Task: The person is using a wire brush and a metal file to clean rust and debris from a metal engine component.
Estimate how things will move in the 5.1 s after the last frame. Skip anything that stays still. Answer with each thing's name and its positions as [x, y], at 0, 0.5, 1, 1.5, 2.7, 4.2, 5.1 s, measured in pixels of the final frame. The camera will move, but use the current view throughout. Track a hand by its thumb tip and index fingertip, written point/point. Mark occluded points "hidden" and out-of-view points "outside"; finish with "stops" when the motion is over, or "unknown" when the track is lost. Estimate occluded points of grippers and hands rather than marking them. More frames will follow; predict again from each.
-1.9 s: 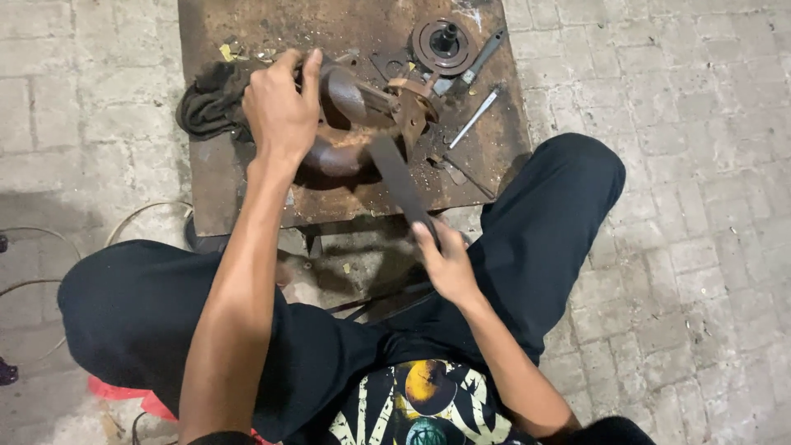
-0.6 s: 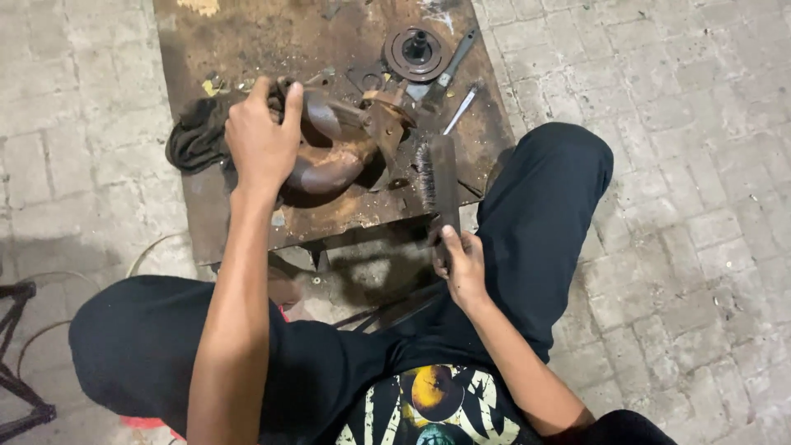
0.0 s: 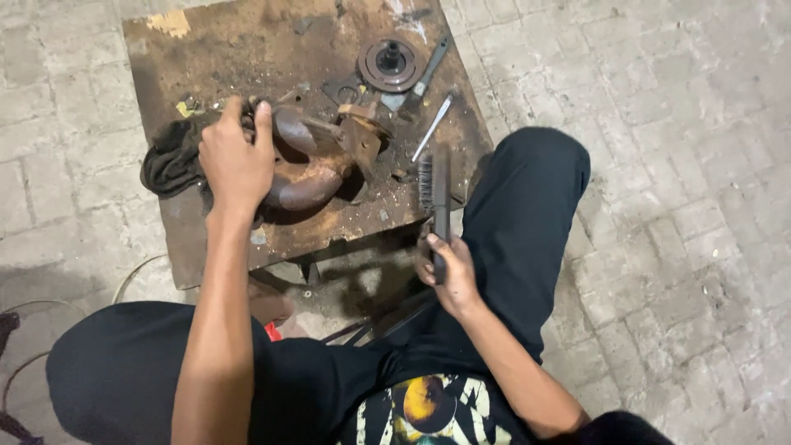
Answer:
rusty exhaust manifold: [309, 157] [311, 162] [307, 168] [306, 158] [348, 185] [347, 185] [360, 179]
wire brush with dark handle: [440, 210] [450, 20] [425, 86] [431, 54] [416, 58] [384, 68] [467, 53]
left hand: [262, 107]/[253, 113] [262, 114]/[252, 115] [258, 118]/[247, 115] [254, 108]/[240, 105] [281, 181]/[271, 169] [285, 182]/[270, 166] [281, 183]/[279, 161]
right hand: [430, 233]/[427, 232] [438, 68]/[455, 47] [451, 102]/[450, 100] [453, 82]/[450, 65] [427, 108]/[434, 74] [398, 89]/[381, 113] [473, 75]/[448, 66]

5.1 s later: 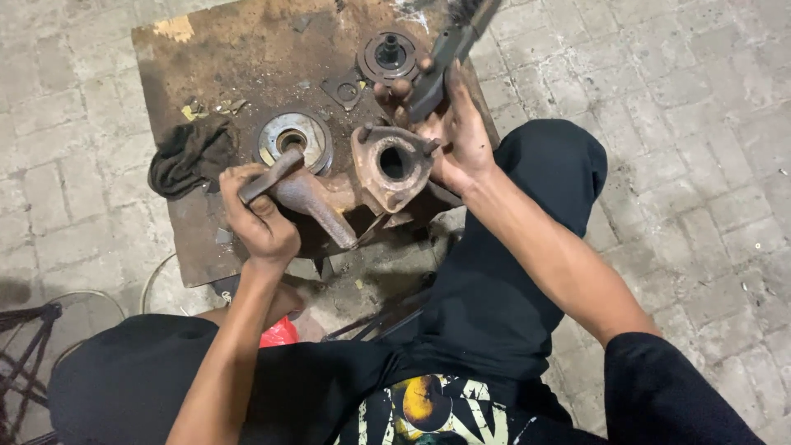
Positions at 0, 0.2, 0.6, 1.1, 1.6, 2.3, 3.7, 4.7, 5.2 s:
rusty exhaust manifold: [342, 188] [332, 190] [308, 180] [304, 167] [304, 169] [361, 170] [384, 163] stops
wire brush with dark handle: [450, 52] [443, 60] [438, 67] [429, 72] [406, 71] [416, 71] [453, 44] [504, 24] [471, 187]
left hand: [260, 195]/[263, 172] [246, 190]/[261, 172] [220, 176]/[240, 152] [207, 180]/[225, 151] [214, 181]/[240, 165] [304, 203]/[301, 170] [370, 190]/[327, 142] [405, 203]/[362, 146] [406, 220]/[361, 139]
right hand: [457, 75]/[431, 66] [455, 78]/[431, 82] [448, 82]/[427, 97] [429, 87]/[412, 99] [418, 102]/[386, 109] [426, 86]/[397, 95] [441, 74]/[417, 86] [506, 33]/[472, 30] [472, 222]/[482, 178]

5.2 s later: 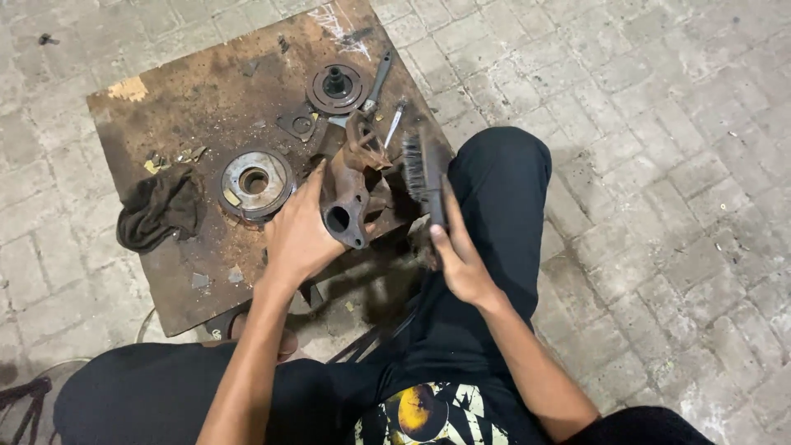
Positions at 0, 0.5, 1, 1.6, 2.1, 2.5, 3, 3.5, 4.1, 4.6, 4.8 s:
wire brush with dark handle: [431, 192] [391, 149] [393, 170] [396, 174] [403, 177] [400, 189] [402, 190] [400, 187] [393, 156] [380, 143] [376, 129]
left hand: [375, 233]/[324, 165] [365, 226]/[327, 162] [364, 232]/[322, 167] [356, 227]/[325, 165] [358, 223]/[327, 163] [362, 220]/[322, 164] [360, 224]/[323, 162] [369, 224]/[325, 161] [361, 223]/[326, 161] [354, 223]/[322, 160] [354, 228]/[321, 162]
right hand: [438, 224]/[441, 182] [402, 190]/[403, 141] [404, 214]/[407, 170] [402, 217]/[410, 177] [414, 217]/[416, 174] [411, 230]/[411, 179] [413, 239]/[416, 188] [408, 237]/[413, 186] [400, 191]/[406, 146] [386, 179]/[393, 137] [380, 170]/[391, 131]

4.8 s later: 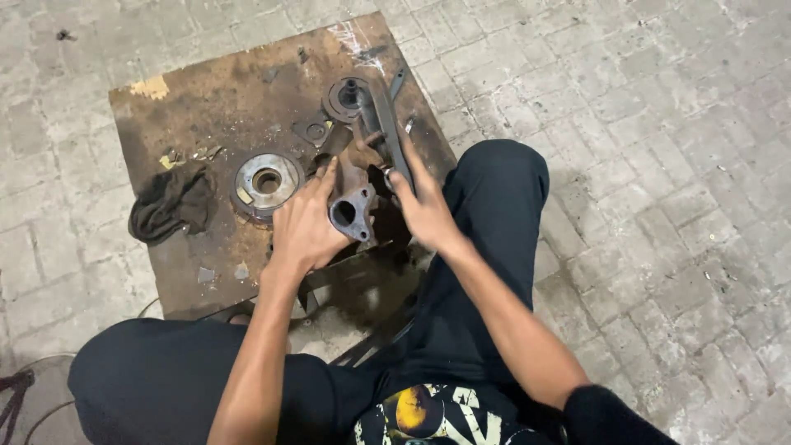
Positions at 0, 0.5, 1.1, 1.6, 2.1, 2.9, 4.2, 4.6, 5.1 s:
wire brush with dark handle: [391, 130] [396, 140] [407, 180] [412, 187] [413, 196] [395, 123] [407, 179] [408, 198] [411, 191]
right hand: [393, 167]/[403, 133] [396, 178]/[411, 141] [405, 222]/[416, 176] [410, 224]/[421, 178] [412, 234]/[423, 182] [398, 159]/[409, 123] [407, 236]/[422, 173] [408, 260]/[420, 199] [411, 254]/[420, 187]

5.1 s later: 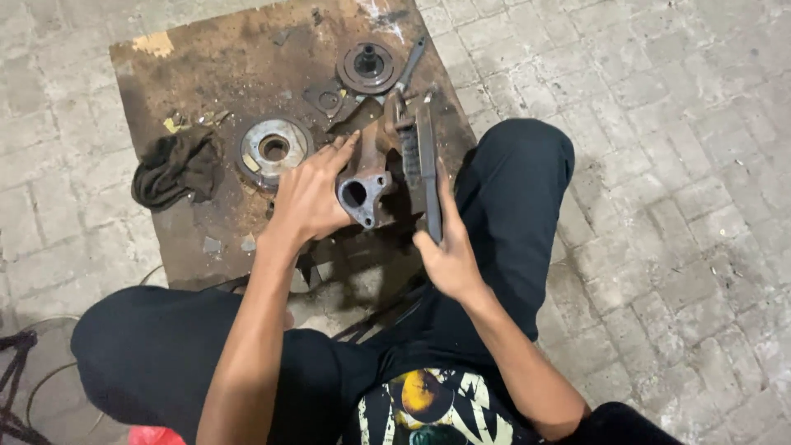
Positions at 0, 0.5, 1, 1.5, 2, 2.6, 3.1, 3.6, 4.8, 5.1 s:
wire brush with dark handle: [428, 173] [431, 172] [429, 164] [428, 162] [426, 158] [422, 119] [423, 120] [420, 105] [431, 160] [420, 105]
right hand: [422, 238]/[437, 170] [424, 225]/[444, 155] [419, 221]/[441, 153] [420, 221]/[442, 155] [413, 216]/[434, 146] [407, 171]/[432, 115] [415, 176]/[439, 109] [415, 162]/[435, 96] [418, 218]/[445, 154] [418, 167]/[435, 105]

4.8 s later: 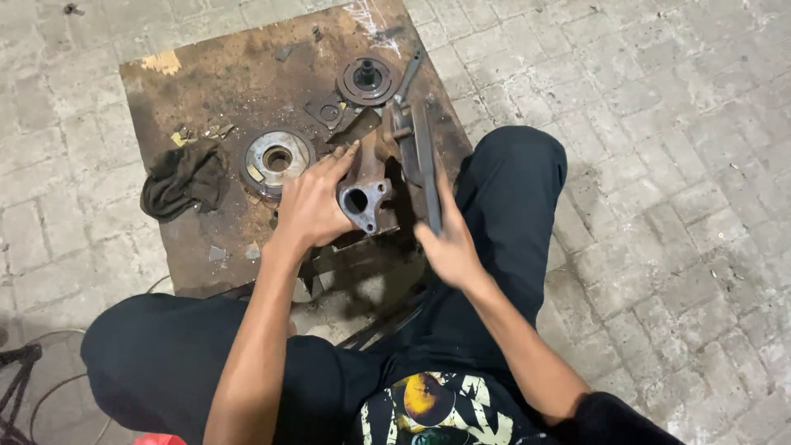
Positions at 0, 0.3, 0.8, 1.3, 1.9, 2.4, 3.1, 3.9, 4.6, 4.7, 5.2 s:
wire brush with dark handle: [425, 168] [413, 116] [419, 115] [420, 122] [421, 149] [426, 157] [426, 172] [429, 163] [432, 173] [422, 129] [421, 124]
right hand: [414, 225]/[439, 161] [413, 175]/[428, 115] [419, 176]/[434, 118] [415, 177]/[434, 115] [418, 216]/[433, 154] [416, 214]/[440, 151] [420, 234]/[443, 175] [413, 219]/[439, 150] [418, 232]/[444, 171] [418, 178]/[438, 114] [409, 179]/[432, 115]

